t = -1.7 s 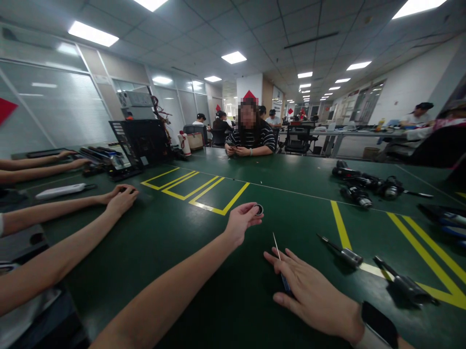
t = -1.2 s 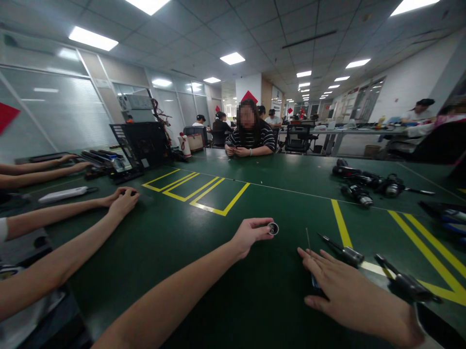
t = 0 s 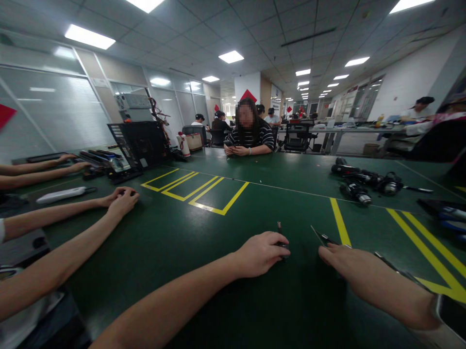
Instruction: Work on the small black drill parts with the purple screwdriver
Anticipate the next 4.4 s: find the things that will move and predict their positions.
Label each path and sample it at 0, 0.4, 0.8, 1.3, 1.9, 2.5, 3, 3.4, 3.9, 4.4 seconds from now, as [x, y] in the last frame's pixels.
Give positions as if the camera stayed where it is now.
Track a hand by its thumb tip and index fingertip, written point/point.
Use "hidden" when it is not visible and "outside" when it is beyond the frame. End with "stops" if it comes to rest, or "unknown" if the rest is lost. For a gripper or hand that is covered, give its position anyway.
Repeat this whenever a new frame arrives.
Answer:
purple-handled screwdriver: [326, 247] [323, 248] [309, 245] [284, 280] [310, 264] [309, 257] [318, 253] [296, 256] [293, 262] [291, 266]
black cylindrical drill part with shaft: [282, 244] [275, 237] [276, 235] [270, 226] [268, 230] [269, 229] [269, 229] [270, 230] [270, 233] [271, 234]
left hand: [280, 261]/[293, 256] [277, 247]/[286, 238] [278, 247]/[283, 236] [271, 229]/[268, 218] [269, 235]/[270, 220] [270, 235]/[271, 221] [269, 235]/[271, 220] [271, 236]/[274, 222] [273, 238]/[274, 227] [274, 238]/[275, 229]
right hand: [344, 267]/[316, 257] [345, 273]/[314, 262] [321, 263]/[300, 258] [285, 299]/[274, 291] [301, 248]/[298, 268] [300, 240]/[298, 260] [306, 244]/[304, 255] [290, 260]/[282, 252] [288, 266]/[279, 254] [287, 270]/[275, 257]

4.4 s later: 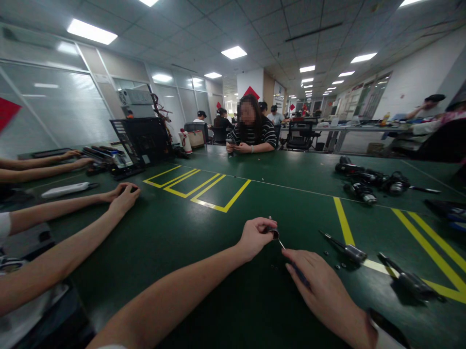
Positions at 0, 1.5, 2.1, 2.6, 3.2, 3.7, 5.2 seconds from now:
purple-handled screwdriver: [294, 265] [299, 259] [307, 245] [297, 260] [297, 263] [300, 258] [312, 265]
right hand: [290, 269]/[278, 256] [292, 263]/[283, 247] [303, 241]/[294, 238] [290, 262]/[280, 251] [291, 264]/[280, 251] [293, 261]/[284, 253] [299, 260]/[296, 271]

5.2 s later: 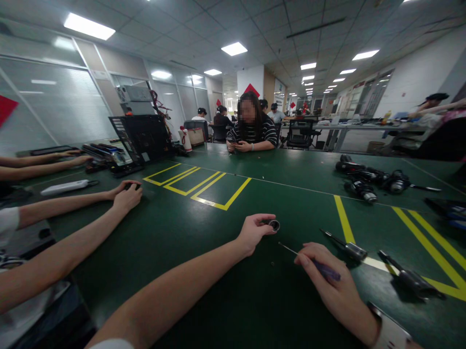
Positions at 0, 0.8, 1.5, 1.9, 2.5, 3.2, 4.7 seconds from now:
purple-handled screwdriver: [313, 262] [301, 258] [306, 257] [306, 257] [307, 261] [303, 256] [306, 261]
right hand: [300, 257]/[297, 268] [292, 261]/[284, 249] [298, 246]/[294, 260] [297, 246]/[296, 266] [296, 260]/[289, 263] [293, 258]/[285, 248] [296, 263]/[289, 255]

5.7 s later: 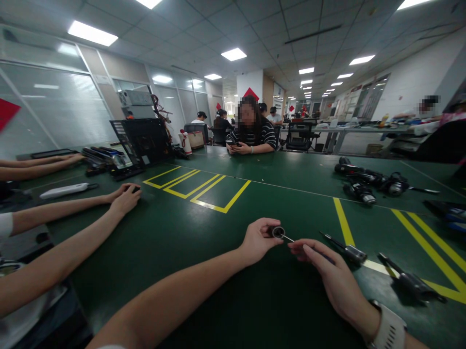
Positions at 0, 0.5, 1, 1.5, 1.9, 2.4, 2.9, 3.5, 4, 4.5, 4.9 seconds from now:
purple-handled screwdriver: [307, 249] [306, 259] [309, 254] [310, 254] [309, 255] [306, 252] [307, 257] [309, 256] [311, 252] stops
left hand: [283, 244]/[280, 224] [284, 247]/[281, 229] [284, 248]/[281, 229] [285, 250]/[284, 231] [285, 248]/[284, 230] [285, 242]/[280, 225] [283, 248]/[285, 231] [283, 249]/[286, 232] [283, 249]/[288, 233] [284, 246]/[285, 228] [284, 247]/[286, 229]
right hand: [303, 244]/[292, 243] [298, 258]/[290, 253] [301, 250]/[293, 249] [303, 246]/[294, 249] [300, 250]/[292, 253] [297, 251]/[288, 246] [298, 252]/[291, 253] [299, 252]/[293, 254] [307, 242]/[298, 248] [302, 246]/[293, 247] [304, 244]/[294, 247]

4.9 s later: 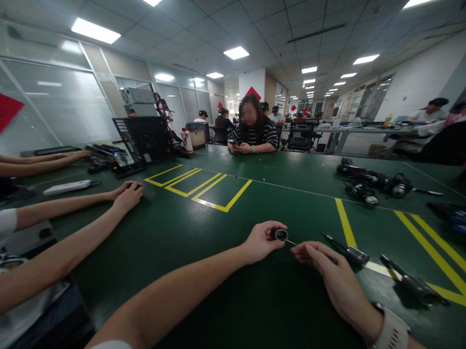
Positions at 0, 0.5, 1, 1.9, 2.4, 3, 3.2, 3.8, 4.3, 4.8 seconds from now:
purple-handled screwdriver: [312, 252] [310, 251] [311, 254] [310, 247] [310, 249] [318, 249] [322, 249] [411, 213] [412, 209] [376, 225]
black cylindrical drill part with shaft: [280, 235] [279, 233] [279, 233] [278, 231] [278, 231] [277, 227] [274, 226] [322, 223] [381, 252] [370, 253]
left hand: [286, 247]/[288, 229] [286, 247]/[287, 228] [286, 248]/[287, 229] [285, 245]/[286, 227] [286, 244]/[285, 225] [284, 238]/[283, 223] [281, 235]/[279, 220] [330, 233]/[328, 219] [388, 264]/[388, 249] [386, 266]/[359, 252]
right hand: [306, 244]/[295, 247] [305, 247]/[296, 246] [302, 247]/[294, 250] [307, 243]/[298, 242] [304, 244]/[295, 242] [319, 243]/[311, 246] [320, 241]/[314, 245] [407, 205]/[405, 204] [415, 205]/[414, 203] unknown

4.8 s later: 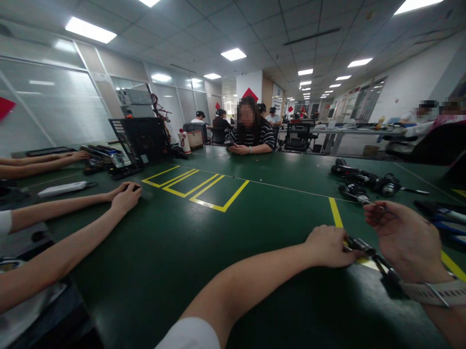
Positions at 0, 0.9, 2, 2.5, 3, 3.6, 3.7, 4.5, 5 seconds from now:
purple-handled screwdriver: [361, 221] [312, 245] [310, 244] [326, 269] [322, 274] [312, 282] [310, 284] [312, 290] [314, 278]
black cylindrical drill part with shaft: [344, 249] [293, 303] [268, 244] [268, 242] [270, 242] [275, 247] [276, 248] [272, 250] [273, 252]
left hand: [371, 259]/[348, 248] [305, 335]/[305, 303] [273, 244]/[278, 233] [270, 248]/[275, 229] [272, 250]/[276, 229] [278, 256]/[282, 233] [279, 256]/[283, 234] [276, 252]/[282, 241] [276, 252]/[281, 241]

